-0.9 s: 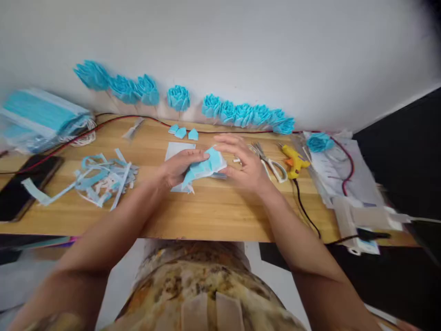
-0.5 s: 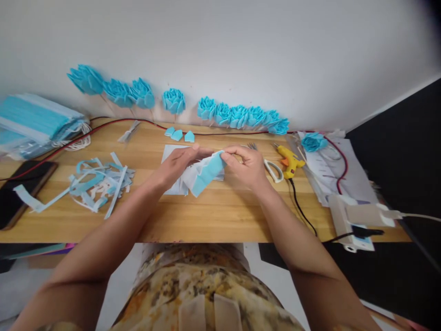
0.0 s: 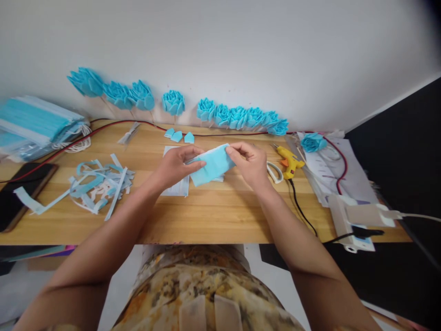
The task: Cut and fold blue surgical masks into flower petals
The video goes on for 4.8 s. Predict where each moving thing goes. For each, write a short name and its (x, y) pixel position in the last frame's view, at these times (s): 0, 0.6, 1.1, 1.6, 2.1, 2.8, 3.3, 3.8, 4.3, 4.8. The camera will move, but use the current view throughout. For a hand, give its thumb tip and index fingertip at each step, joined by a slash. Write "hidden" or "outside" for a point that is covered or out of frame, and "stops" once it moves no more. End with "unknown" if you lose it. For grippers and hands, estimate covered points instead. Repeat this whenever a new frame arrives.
blue surgical mask sheet: (212, 165) (215, 161) (221, 158) (222, 156) (223, 157) (220, 163) (211, 182) (210, 153) (212, 150) (215, 163)
left hand: (210, 165)/(206, 158) (207, 160)/(206, 157) (210, 165)/(205, 167) (207, 158)/(205, 158) (209, 161)/(205, 159) (204, 156)/(210, 157) (222, 168)/(213, 174) (209, 142)/(207, 147) (205, 139)/(200, 148) (216, 151)/(205, 162)
right hand: (227, 149)/(224, 152) (232, 146)/(228, 149) (239, 141)/(235, 147) (243, 141)/(238, 146) (244, 138)/(240, 146) (236, 143)/(232, 149) (218, 160)/(213, 161) (205, 167)/(204, 161) (199, 170)/(205, 175) (228, 147)/(221, 143)

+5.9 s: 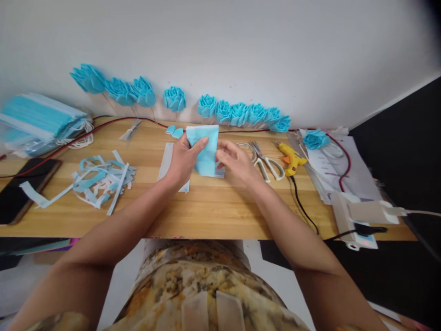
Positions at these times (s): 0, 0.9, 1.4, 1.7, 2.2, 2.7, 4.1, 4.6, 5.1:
blue surgical mask sheet: (205, 149) (202, 148) (207, 154) (210, 156) (215, 169) (214, 163) (234, 154) (213, 174) (207, 150)
left hand: (209, 138)/(204, 137) (207, 137)/(201, 139) (213, 141)/(206, 143) (217, 145)/(210, 146) (225, 159)/(219, 159) (225, 161)/(217, 162) (222, 164)/(215, 163) (227, 166)/(223, 168) (213, 140)/(209, 140)
right hand: (214, 151)/(211, 146) (204, 161)/(210, 169) (220, 145)/(220, 153) (221, 144)/(223, 153) (220, 150)/(220, 155) (220, 151)/(219, 153) (250, 131)/(246, 139) (216, 154)/(213, 159) (207, 163)/(206, 151)

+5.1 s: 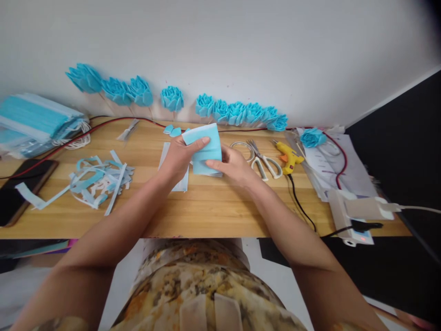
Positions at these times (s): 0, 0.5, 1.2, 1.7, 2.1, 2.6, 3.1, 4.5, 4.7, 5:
blue surgical mask sheet: (205, 149) (202, 147) (206, 161) (209, 164) (214, 173) (220, 162) (233, 156) (234, 159) (223, 167) (213, 175)
left hand: (210, 139)/(207, 140) (206, 133)/(204, 137) (216, 143)/(213, 149) (220, 154)/(216, 157) (225, 165)/(216, 169) (226, 162)/(216, 168) (231, 169)/(212, 179) (222, 167)/(210, 174) (223, 158)/(218, 167) (226, 171)/(216, 174)
right hand: (205, 162)/(204, 150) (201, 165)/(209, 169) (230, 136)/(219, 145) (220, 146)/(220, 150) (231, 138)/(229, 148) (230, 140)/(229, 149) (247, 131)/(245, 141) (246, 134)/(244, 144) (231, 144)/(231, 151) (218, 154)/(218, 161)

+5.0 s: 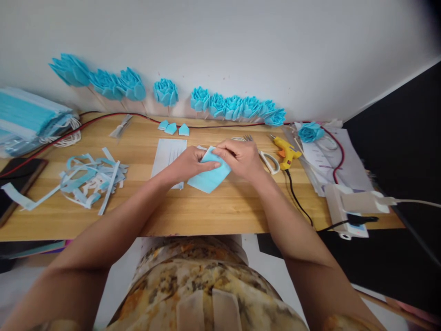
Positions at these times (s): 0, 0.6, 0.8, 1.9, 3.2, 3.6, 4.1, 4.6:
blue surgical mask sheet: (209, 171) (226, 157) (226, 158) (225, 160) (194, 141) (191, 141) (198, 148) (200, 155)
left hand: (223, 167)/(212, 171) (219, 175)/(208, 180) (218, 177)/(207, 181) (216, 177)/(205, 179) (193, 123)/(193, 129) (191, 124)/(189, 136) (199, 132)/(196, 139) (210, 139)/(203, 144)
right hand: (214, 150)/(215, 156) (239, 130)/(238, 139) (237, 131)/(236, 141) (234, 133)/(233, 142) (199, 160)/(207, 166) (189, 168)/(207, 175) (202, 149)/(208, 163) (208, 144)/(215, 158)

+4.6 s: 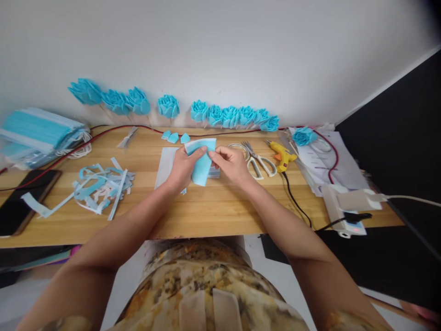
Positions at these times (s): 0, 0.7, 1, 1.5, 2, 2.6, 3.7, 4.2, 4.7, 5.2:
blue surgical mask sheet: (201, 161) (195, 152) (202, 158) (204, 163) (196, 154) (180, 142) (161, 131) (165, 133) (166, 132) (173, 138)
white-handled scissors: (256, 161) (256, 161) (256, 161) (256, 161) (256, 161) (257, 159) (199, 163) (196, 162) (196, 163) (199, 161)
left hand: (209, 146)/(203, 151) (203, 143)/(197, 143) (210, 149)/(205, 149) (216, 154)/(211, 154) (202, 142)/(197, 146) (181, 131)/(180, 134) (158, 116)/(159, 122) (163, 118)/(165, 122) (164, 118)/(166, 123) (173, 122)/(174, 129)
right hand: (208, 151)/(214, 163) (245, 133)/(246, 142) (221, 144)/(224, 158) (212, 138)/(217, 151) (208, 174)/(215, 182) (259, 165)/(263, 156) (211, 159)/(189, 173) (204, 159)/(188, 171) (202, 159)/(187, 171) (208, 155)/(191, 165)

